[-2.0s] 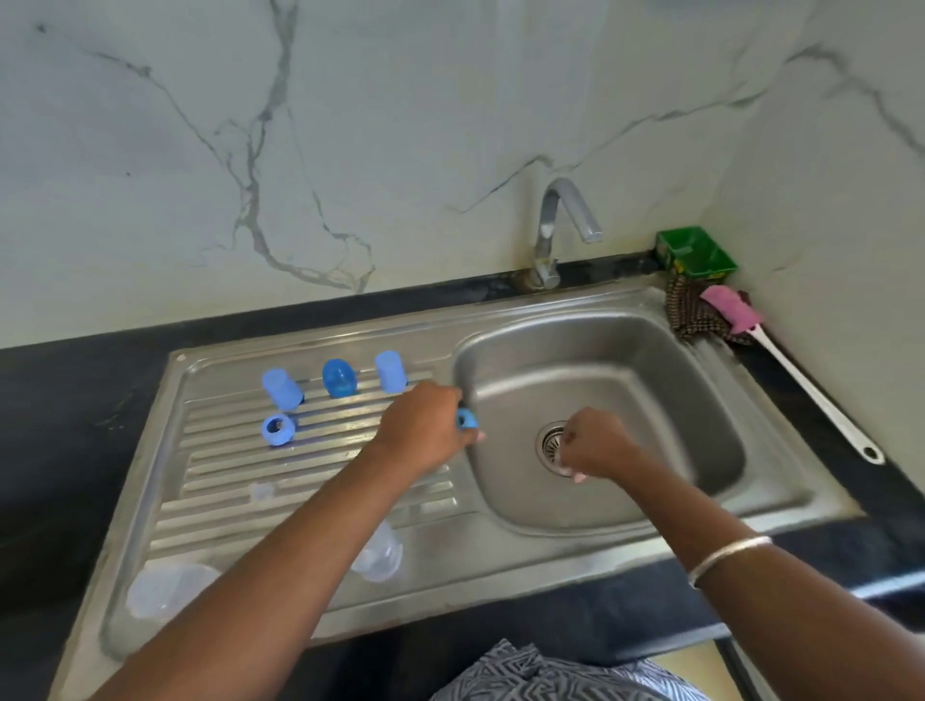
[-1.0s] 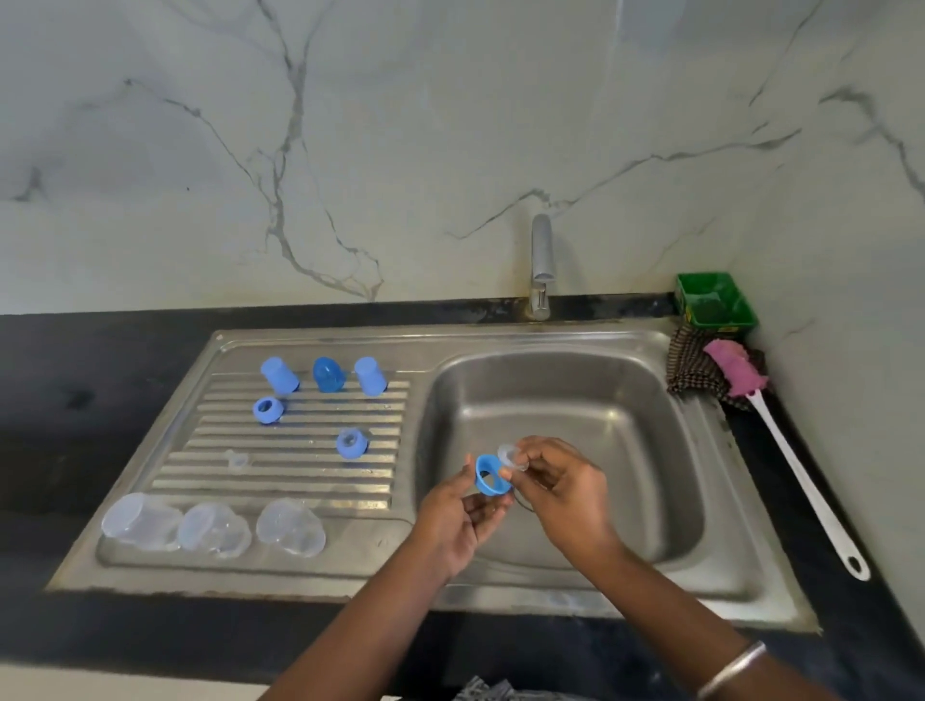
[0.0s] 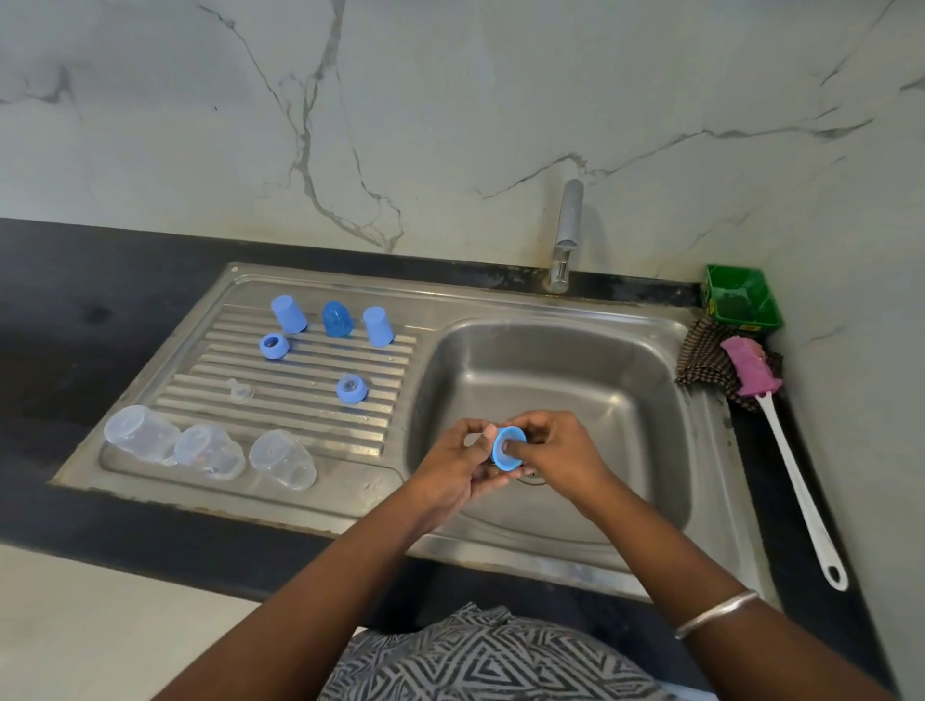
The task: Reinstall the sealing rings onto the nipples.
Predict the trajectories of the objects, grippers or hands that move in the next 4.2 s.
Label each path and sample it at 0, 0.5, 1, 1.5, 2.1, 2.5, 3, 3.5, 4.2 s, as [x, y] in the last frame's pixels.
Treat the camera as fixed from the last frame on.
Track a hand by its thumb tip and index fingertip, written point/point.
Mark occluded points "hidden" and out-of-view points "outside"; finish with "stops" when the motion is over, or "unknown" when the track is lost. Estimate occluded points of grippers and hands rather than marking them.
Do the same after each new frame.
bright blue bottle ring: [507, 448] [510, 437] [511, 440] [507, 438] [501, 440] [496, 436] [491, 439] stops
clear silicone nipple: [509, 448] [510, 437] [510, 440] [507, 438] [501, 440] [496, 436] [491, 439] stops
left hand: [495, 422]/[505, 434] [505, 431]/[509, 426] [499, 430]/[508, 427] [499, 427]/[501, 421] [496, 432]/[501, 424] [491, 427]/[495, 422] [486, 440]/[491, 434] [487, 435]/[483, 432] [475, 432]/[474, 431]
right hand: [501, 445]/[499, 435] [512, 427]/[506, 424] [509, 428]/[513, 433] [514, 429]/[507, 427] [502, 444]/[502, 427] [486, 448]/[495, 430] [490, 444]/[495, 430] [498, 442]/[492, 430] [489, 429]/[484, 428]

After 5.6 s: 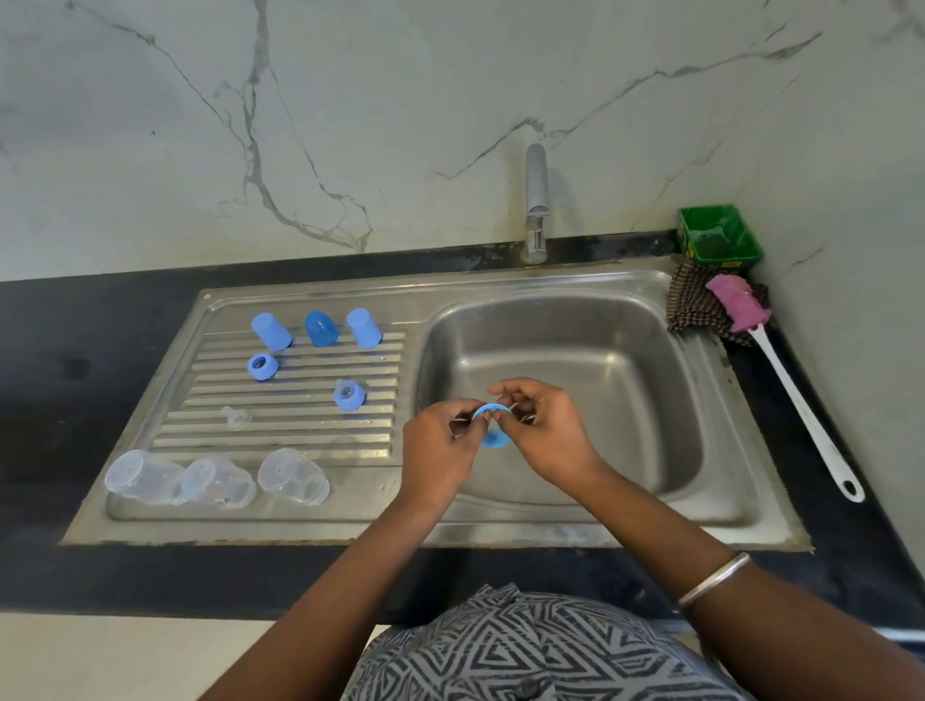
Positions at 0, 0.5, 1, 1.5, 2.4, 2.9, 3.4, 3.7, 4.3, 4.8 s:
bright blue bottle ring: [493, 425] [489, 414] [488, 420] [481, 419] [347, 391] [285, 385] [292, 405] stops
clear silicone nipple: [493, 423] [489, 414] [488, 418] [482, 418] [347, 391] [288, 382] [296, 402] hidden hidden hidden
periwinkle blue bottle ring: [263, 366] [263, 366] [263, 366] [263, 366] [263, 366] [260, 366] [284, 369] [288, 371] [253, 363] [338, 358]
clear silicone nipple: [237, 418] [237, 418] [237, 418] [237, 418] [237, 418] [237, 418] [237, 418] [237, 418] [223, 404] [367, 391]
left hand: [483, 411]/[490, 405] [481, 404]/[484, 396] [479, 410]/[483, 405] [473, 407]/[476, 403] [342, 388]/[343, 378] [225, 359]/[232, 345] [238, 367]/[257, 353] [250, 375]/[263, 363] [221, 360]/[207, 367] [315, 358]/[312, 352]
right hand: [496, 413]/[489, 393] [496, 406]/[489, 401] [494, 410]/[483, 404] [489, 413]/[481, 406] [352, 376]/[354, 385] [280, 397]/[285, 376] [289, 409]/[301, 395] [231, 406]/[232, 398] [220, 400]/[222, 395] [345, 392]/[365, 380]

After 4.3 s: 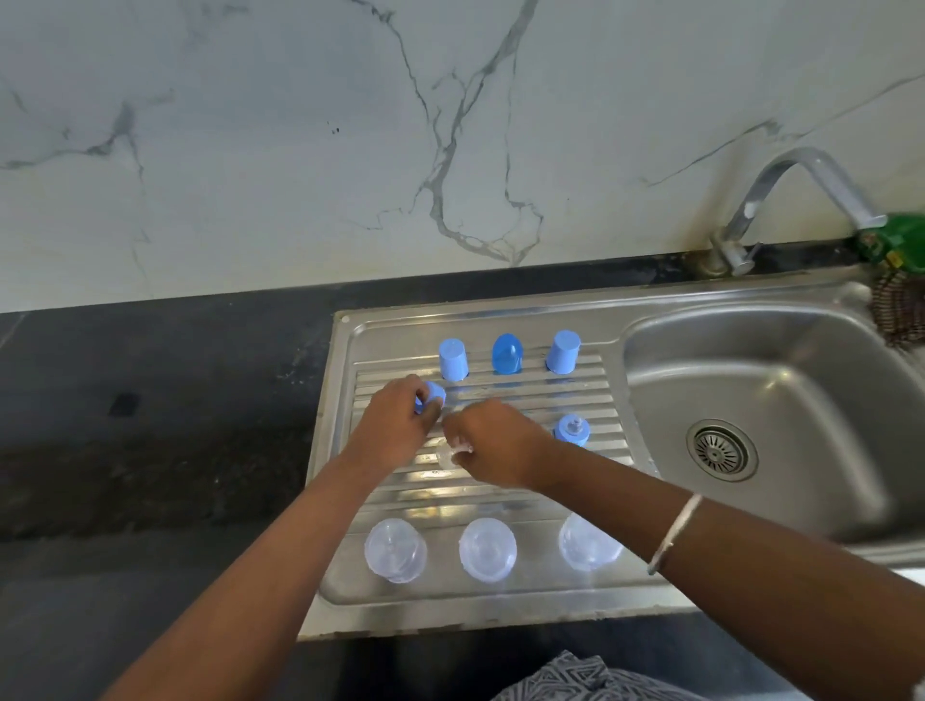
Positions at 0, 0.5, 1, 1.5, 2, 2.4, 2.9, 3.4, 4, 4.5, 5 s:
periwinkle blue bottle ring: [431, 397] [568, 390] [675, 446] [710, 461] [716, 453] [717, 458] [681, 437] [679, 432] [666, 439] [664, 425] [687, 421]
clear silicone nipple: [452, 452] [675, 433] [818, 467] [833, 449] [800, 447] [778, 459] [728, 441] [710, 441] [693, 450] [696, 435] [745, 436]
left hand: [437, 399]/[425, 409] [616, 397]/[592, 389] [741, 450]/[721, 453] [754, 447]/[769, 463] [762, 438]/[771, 445] [761, 441]/[794, 451] [728, 430]/[744, 428] [713, 448]/[704, 437] [695, 451]/[680, 445] [689, 440]/[692, 436] [720, 447]/[740, 431]
right hand: [459, 449]/[453, 442] [656, 436]/[676, 420] [832, 489]/[837, 491] [828, 457]/[840, 461] [808, 461]/[803, 444] [799, 474]/[774, 475] [754, 437]/[737, 417] [722, 440]/[721, 414] [697, 462]/[695, 443] [734, 432]/[715, 418] [746, 450]/[735, 428]

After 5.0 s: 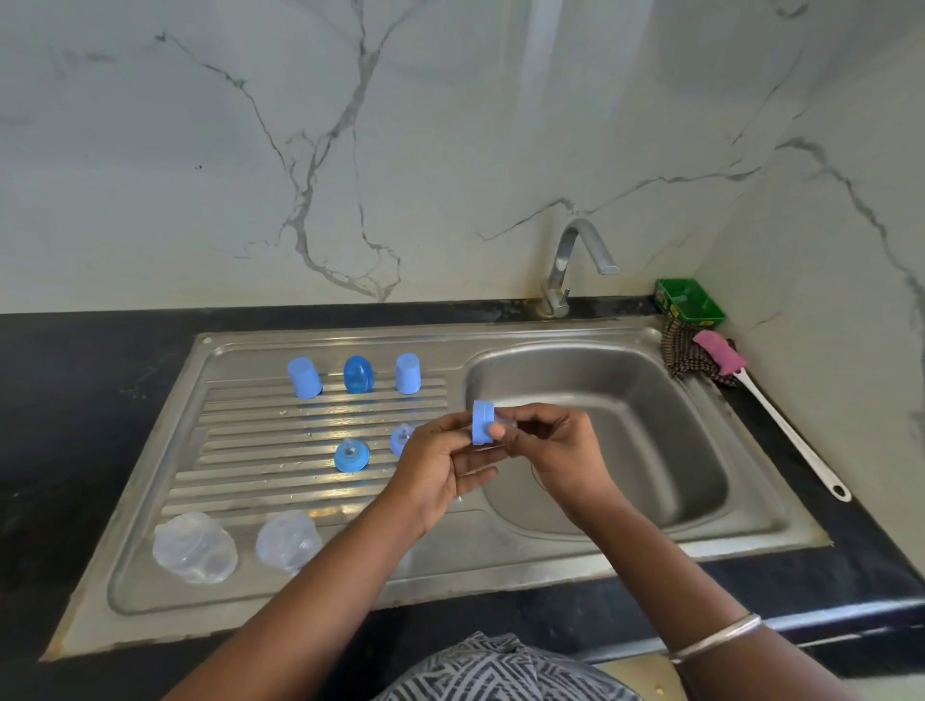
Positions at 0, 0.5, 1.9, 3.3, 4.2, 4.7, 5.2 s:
periwinkle blue bottle ring: [483, 422] [491, 428] [488, 434] [493, 442] [496, 447] [493, 443] [492, 451]
clear silicone nipple: [502, 423] [507, 424] [504, 425] [512, 437] [499, 441] [492, 442] [492, 451]
left hand: [481, 432]/[498, 420] [484, 419]/[490, 423] [481, 436]/[482, 430] [479, 427]/[491, 434] [491, 419]/[502, 430] [480, 427]/[488, 414] [488, 446]/[491, 426]
right hand: [491, 430]/[493, 416] [494, 435]/[498, 408] [492, 431]/[496, 417] [506, 439]/[502, 428] [506, 456]/[497, 442] [493, 448]/[514, 421] [486, 460]/[495, 443]

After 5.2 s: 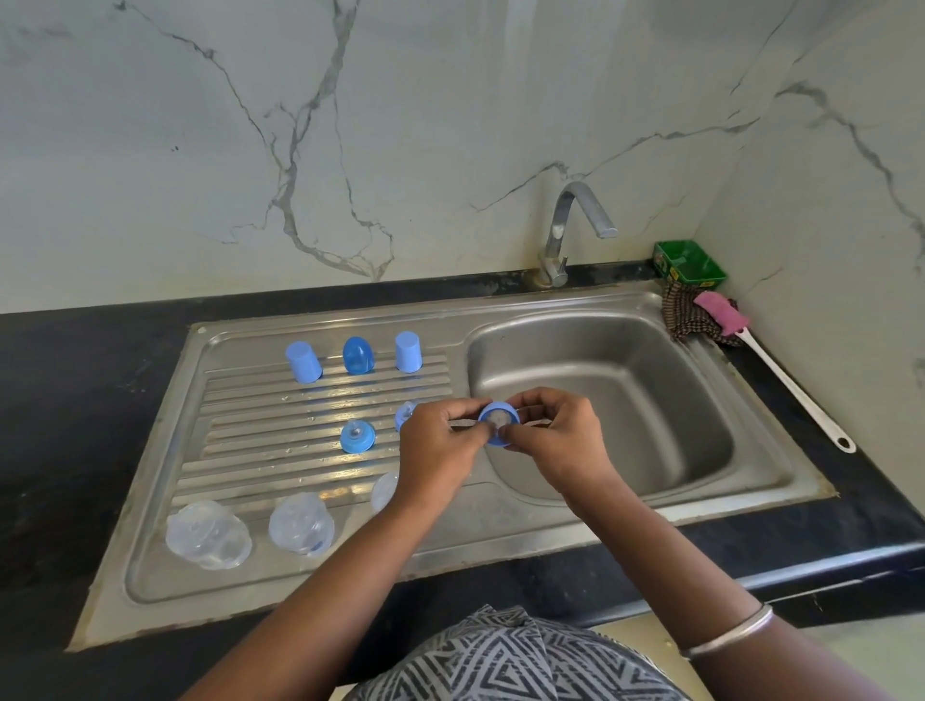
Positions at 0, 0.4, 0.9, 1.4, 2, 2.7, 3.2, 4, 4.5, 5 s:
periwinkle blue bottle ring: [499, 422] [497, 418] [495, 420] [491, 418] [510, 418] [548, 403] [581, 413] [614, 407] [603, 409] [586, 401]
clear silicone nipple: [499, 422] [497, 418] [495, 421] [491, 418] [510, 417] [548, 402] hidden hidden hidden [586, 402]
left hand: [495, 418]/[496, 398] [492, 412]/[494, 393] [488, 408]/[486, 401] [483, 406]/[483, 403] [507, 414]/[503, 428] [542, 397]/[541, 419] [580, 417]/[580, 417] [614, 392]/[607, 389] [598, 413]/[596, 391] [583, 400]/[580, 383]
right hand: [493, 431]/[501, 414] [488, 424]/[494, 410] [503, 412]/[497, 410] [496, 422]/[496, 415] [504, 424]/[513, 409] [544, 399]/[551, 391] [572, 420]/[577, 408] [600, 410]/[621, 412] [595, 410]/[602, 406] [581, 402]/[576, 392]

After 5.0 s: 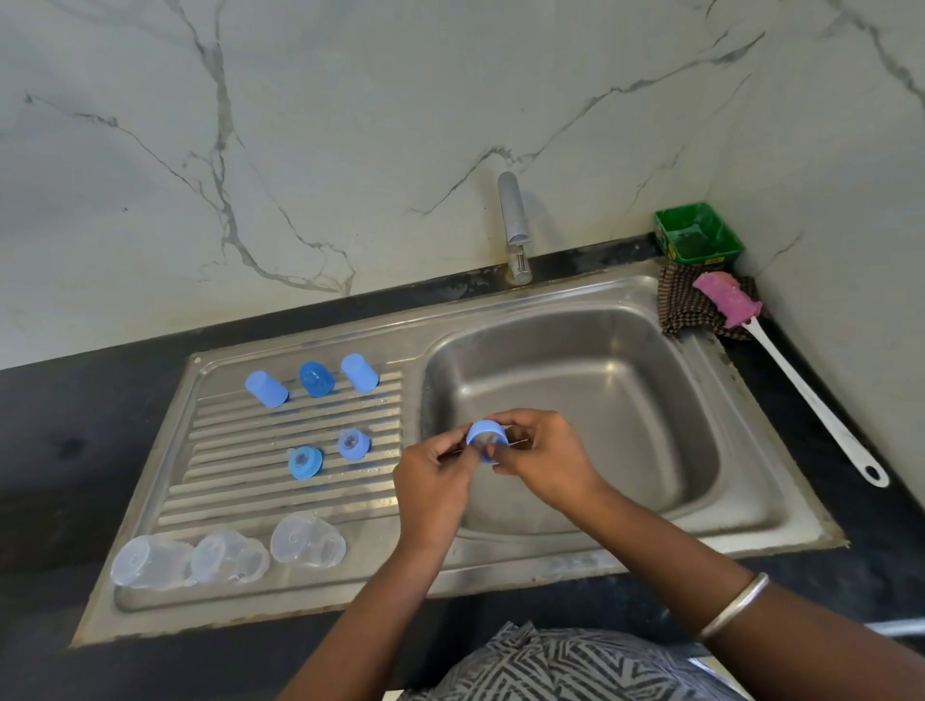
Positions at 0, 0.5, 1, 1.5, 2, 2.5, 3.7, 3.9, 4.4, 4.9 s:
periwinkle blue bottle ring: [487, 439] [480, 443] [446, 440] [389, 457] [311, 442] [267, 447] [253, 468] [253, 475] [229, 484] [220, 456]
clear silicone nipple: [487, 441] [479, 444] [447, 440] [389, 457] [330, 450] [282, 449] [253, 464] [253, 472] [232, 497] [218, 470]
left hand: [480, 440]/[481, 420] [474, 443]/[476, 434] [442, 433]/[437, 438] [382, 452]/[375, 458] [311, 450]/[324, 453] [271, 454]/[284, 454] [236, 465]/[241, 475] [251, 470]/[249, 479] [214, 471]/[215, 487] [209, 433]/[229, 449]
right hand: [481, 441]/[481, 427] [472, 441]/[475, 431] [446, 435]/[450, 429] [393, 454]/[394, 450] [312, 462]/[320, 431] [276, 456]/[273, 441] [263, 459]/[270, 459] [253, 465]/[259, 465] [240, 467]/[237, 474] [226, 457]/[215, 442]

